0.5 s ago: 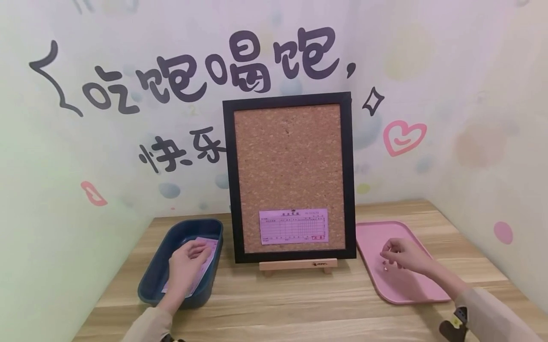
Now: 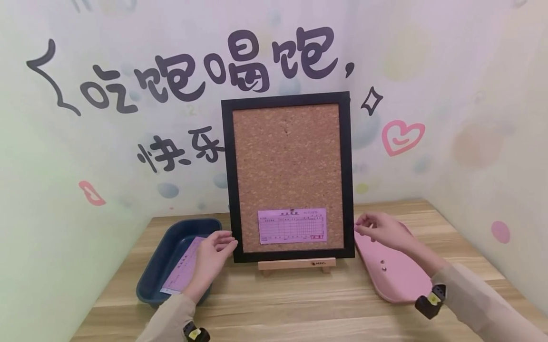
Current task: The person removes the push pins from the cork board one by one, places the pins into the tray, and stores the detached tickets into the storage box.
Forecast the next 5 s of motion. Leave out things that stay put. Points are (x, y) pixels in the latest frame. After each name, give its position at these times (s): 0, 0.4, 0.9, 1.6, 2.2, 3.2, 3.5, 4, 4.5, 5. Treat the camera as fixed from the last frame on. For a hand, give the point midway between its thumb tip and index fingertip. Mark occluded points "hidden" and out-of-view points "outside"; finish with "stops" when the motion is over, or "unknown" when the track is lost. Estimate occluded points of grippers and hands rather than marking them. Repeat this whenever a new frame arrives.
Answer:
left hand: (234, 238) (249, 236) (253, 235) (252, 234) (257, 235) stops
right hand: (355, 229) (331, 217) (310, 213) (296, 211) stops

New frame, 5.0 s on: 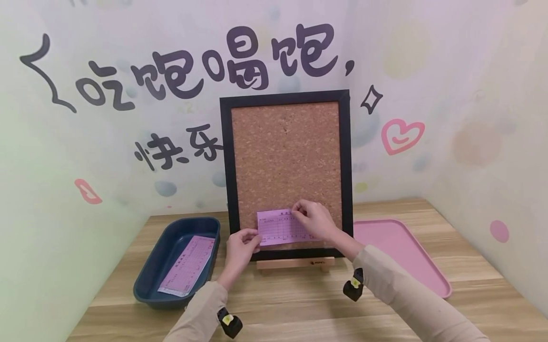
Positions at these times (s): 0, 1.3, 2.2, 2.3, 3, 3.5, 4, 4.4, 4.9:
pink paper ticket: (291, 226) (242, 218) (181, 236) (180, 237) (178, 243) (176, 247) (181, 251) (183, 255) (186, 259)
small metal push pin: (292, 210) (334, 209) (384, 235) (384, 238) (387, 254) (387, 267) stops
left hand: (260, 235) (211, 232) (154, 258) (153, 258) (151, 262) (151, 263) (156, 268) (165, 267) (170, 267)
right hand: (291, 212) (334, 211) (383, 236) (385, 239) (386, 254) (388, 265) stops

